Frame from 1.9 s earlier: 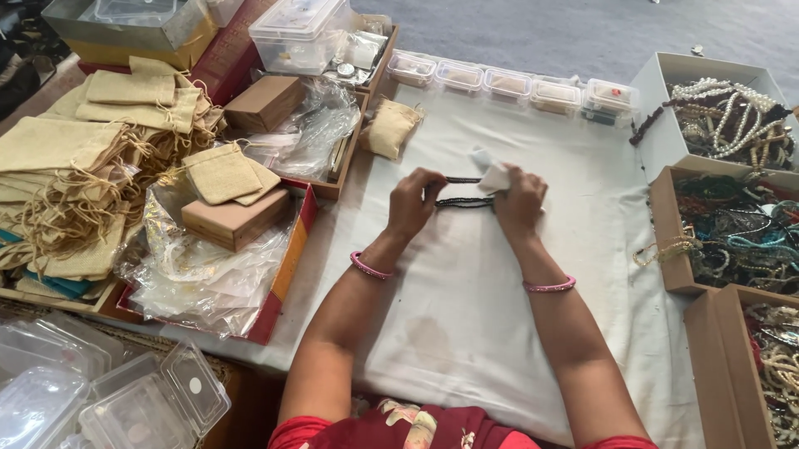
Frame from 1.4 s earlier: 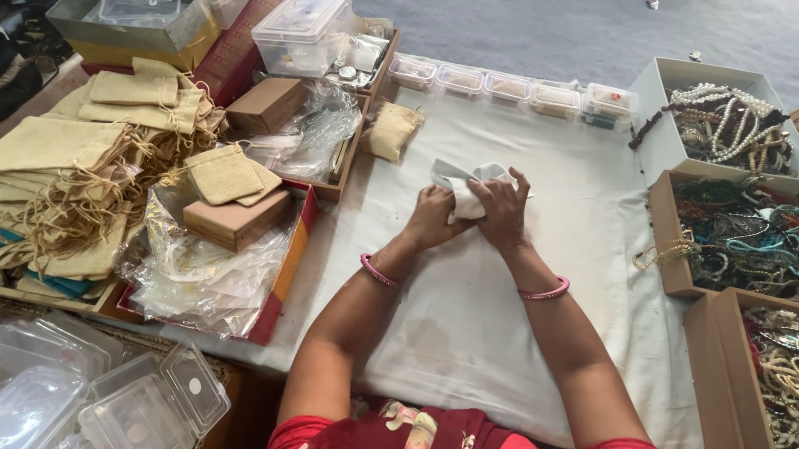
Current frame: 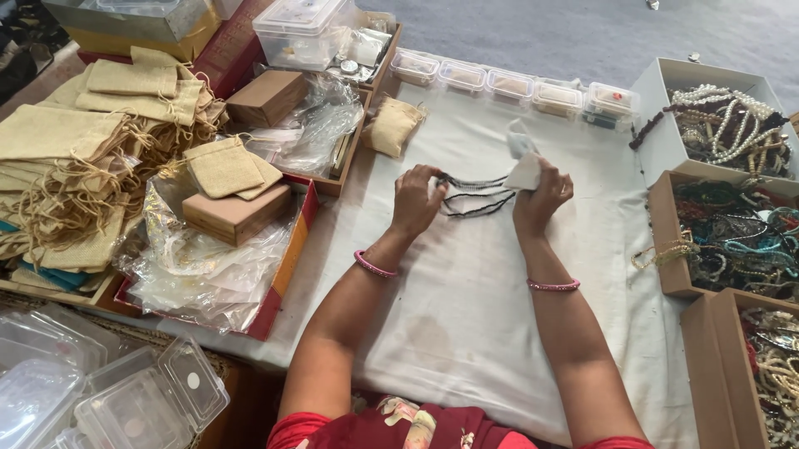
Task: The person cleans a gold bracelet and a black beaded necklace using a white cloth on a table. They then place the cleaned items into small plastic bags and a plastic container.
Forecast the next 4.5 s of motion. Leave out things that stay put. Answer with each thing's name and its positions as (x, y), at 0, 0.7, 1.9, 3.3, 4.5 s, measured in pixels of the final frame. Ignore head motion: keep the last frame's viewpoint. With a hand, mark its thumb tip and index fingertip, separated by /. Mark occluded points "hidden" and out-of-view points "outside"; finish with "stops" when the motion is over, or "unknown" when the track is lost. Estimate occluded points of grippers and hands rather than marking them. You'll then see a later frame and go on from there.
black beaded necklace: (474, 196) (462, 195) (469, 196) (478, 194) (424, 186)
white cleaning cloth: (522, 158) (497, 166) (554, 183) (579, 193) (475, 172)
left hand: (446, 182)/(440, 176) (443, 186)/(449, 192) (430, 180)/(433, 164) (427, 176)/(425, 170) (406, 179)/(400, 164)
right hand: (528, 181)/(537, 157) (512, 188)/(510, 161) (520, 189)/(526, 164) (533, 178)/(541, 173) (474, 193)/(459, 175)

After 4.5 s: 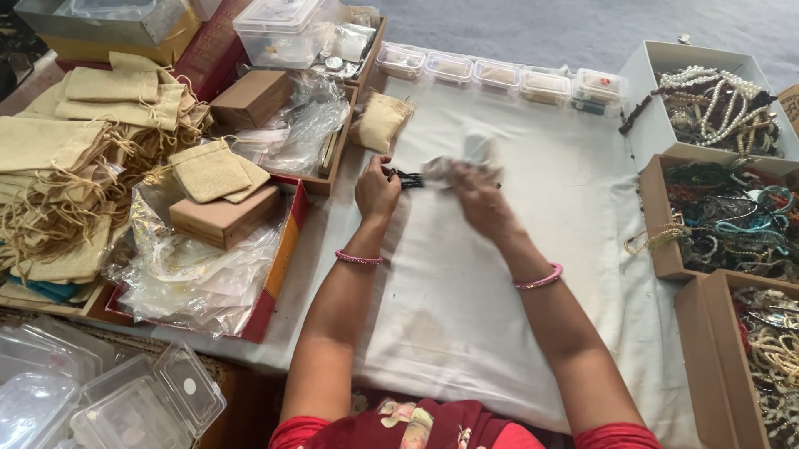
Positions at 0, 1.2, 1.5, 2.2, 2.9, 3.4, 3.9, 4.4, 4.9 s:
black beaded necklace: (412, 181) (449, 182) (434, 179) (435, 184) (455, 184) (445, 184) (446, 174) (460, 183) (490, 186)
white cleaning cloth: (462, 165) (498, 154) (475, 166) (464, 164) (549, 176) (549, 176) (549, 176) (565, 172) (443, 193)
left hand: (394, 175)/(387, 160) (402, 170)/(399, 163) (410, 172)/(402, 165) (403, 172)/(399, 164) (437, 177)/(438, 169) (418, 164)/(419, 156) (378, 153)/(367, 143) (402, 173)/(393, 166) (403, 179)/(396, 172)
right hand: (462, 186)/(447, 169) (501, 170)/(489, 160) (474, 179)/(466, 174) (475, 187)/(452, 168) (446, 200)/(455, 160) (475, 202)/(470, 196) (515, 176)/(514, 164) (543, 162)/(568, 145) (425, 206)/(416, 169)

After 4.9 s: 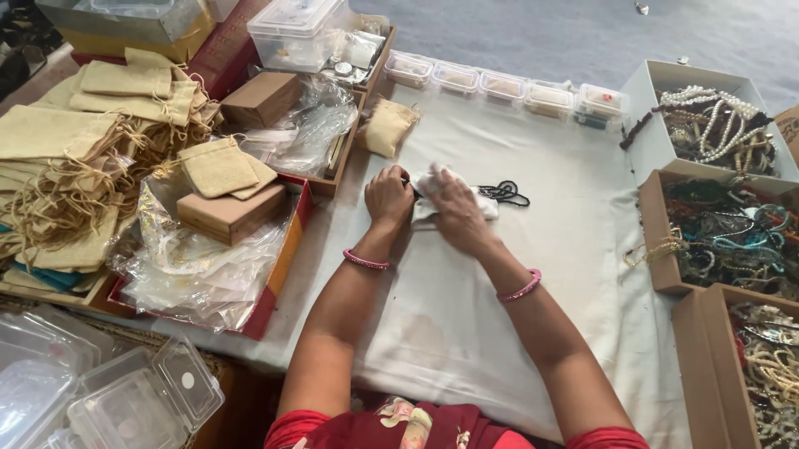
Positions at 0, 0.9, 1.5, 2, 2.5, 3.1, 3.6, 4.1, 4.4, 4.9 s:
black beaded necklace: (497, 192) (507, 187) (455, 186) (468, 180) (470, 183) (486, 185) (459, 194) (454, 202) (459, 195) (438, 186)
white cleaning cloth: (452, 197) (462, 183) (478, 173) (536, 169) (560, 190) stops
left hand: (410, 184)/(404, 176) (413, 184)/(404, 172) (414, 180)/(403, 176) (417, 181)/(404, 178) (426, 169)/(416, 178) (454, 195)/(449, 190) (433, 174)/(444, 180) (451, 211)/(456, 195) (452, 202)/(455, 203) (430, 186)/(445, 168)
right hand: (433, 210)/(424, 174) (432, 216)/(433, 184) (475, 191)/(474, 157) (528, 181)/(531, 172) (528, 181)/(531, 174) (451, 206)/(450, 187) (458, 204)/(456, 195) (462, 201)/(460, 194) (465, 195)/(461, 183) (450, 207)/(448, 198)

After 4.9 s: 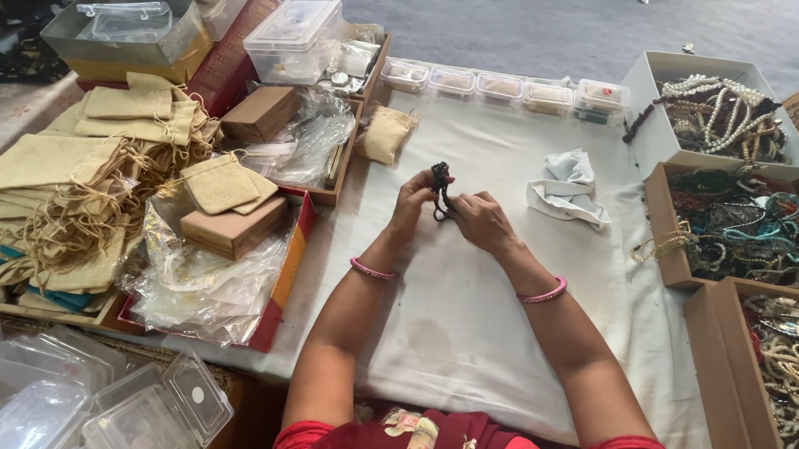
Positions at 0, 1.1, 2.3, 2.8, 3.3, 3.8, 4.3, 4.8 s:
black beaded necklace: (441, 190) (443, 196) (449, 208) (456, 202) (461, 209) (450, 199) (464, 205) (460, 213)
left hand: (433, 190)/(447, 171) (420, 178)/(425, 186) (452, 211)/(450, 199) (455, 208)/(452, 198) (462, 206)/(460, 202) (448, 190)/(446, 188) (466, 221)/(459, 214) (434, 201)/(436, 188)
right hand: (453, 210)/(451, 202) (474, 187)/(470, 192) (458, 216)/(460, 209) (468, 206)/(469, 196) (476, 207)/(471, 194) (478, 198)/(463, 196) (476, 190)/(454, 190) (482, 196)/(461, 196)

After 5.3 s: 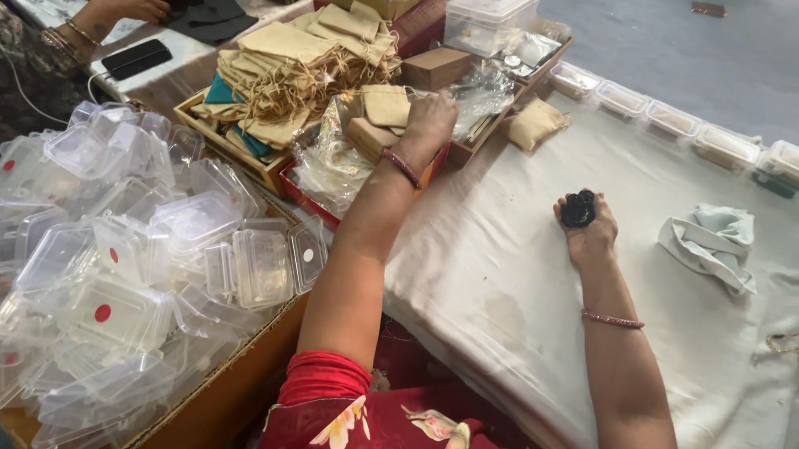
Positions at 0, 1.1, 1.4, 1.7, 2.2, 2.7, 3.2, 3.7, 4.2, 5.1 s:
black beaded necklace: (577, 210) (605, 206) (608, 209) (607, 208) (605, 209) (610, 202) (581, 212) (553, 203) (552, 204) (588, 214)
small clear plastic bag: hidden (546, 205) (563, 190) (543, 186) (543, 187) (545, 181) (547, 189) (557, 196) (556, 196) (594, 203)
left hand: (444, 122)/(443, 117) (565, 170)/(553, 134) (550, 182)/(554, 170) (576, 223)/(561, 198) (554, 214)/(551, 206) (564, 185)/(558, 190) (571, 185)/(567, 188) (555, 168)/(562, 176) (556, 169)/(561, 176) (579, 196)/(583, 190)
right hand: (605, 193)/(586, 191) (638, 195)/(614, 189) (645, 199)/(622, 193) (642, 199)/(620, 193) (638, 199)/(619, 191) (645, 194)/(619, 186) (624, 183)/(601, 189) (544, 218)/(556, 203) (549, 223)/(566, 205) (617, 181)/(627, 185)

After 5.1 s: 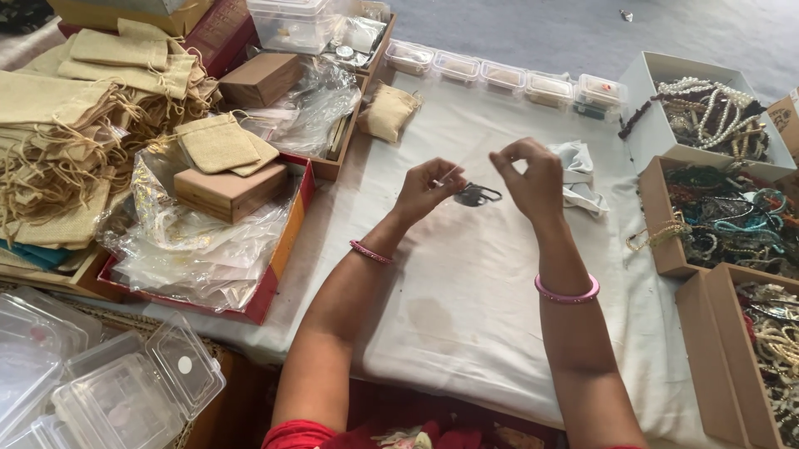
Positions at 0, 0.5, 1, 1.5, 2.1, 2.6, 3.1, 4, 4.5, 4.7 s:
black beaded necklace: (473, 195) (473, 186) (469, 196) (446, 197) (450, 199) (461, 196) (451, 196) (443, 203) (450, 190) (452, 191)
left hand: (459, 179)/(460, 172) (453, 171)/(452, 154) (457, 178)/(443, 147) (452, 175)/(457, 171) (454, 180)/(458, 174) (456, 182)/(467, 162) (458, 184)/(463, 174) (451, 185)/(455, 184) (454, 173)/(458, 160) (449, 175)/(455, 166)
right hand: (488, 158)/(497, 159) (488, 163)/(498, 167) (484, 173)/(495, 173) (496, 164)/(496, 162) (484, 171)/(485, 170) (486, 162)/(489, 159) (493, 172)/(515, 139) (493, 175)/(493, 165) (506, 169)/(510, 152) (510, 165)/(511, 150)

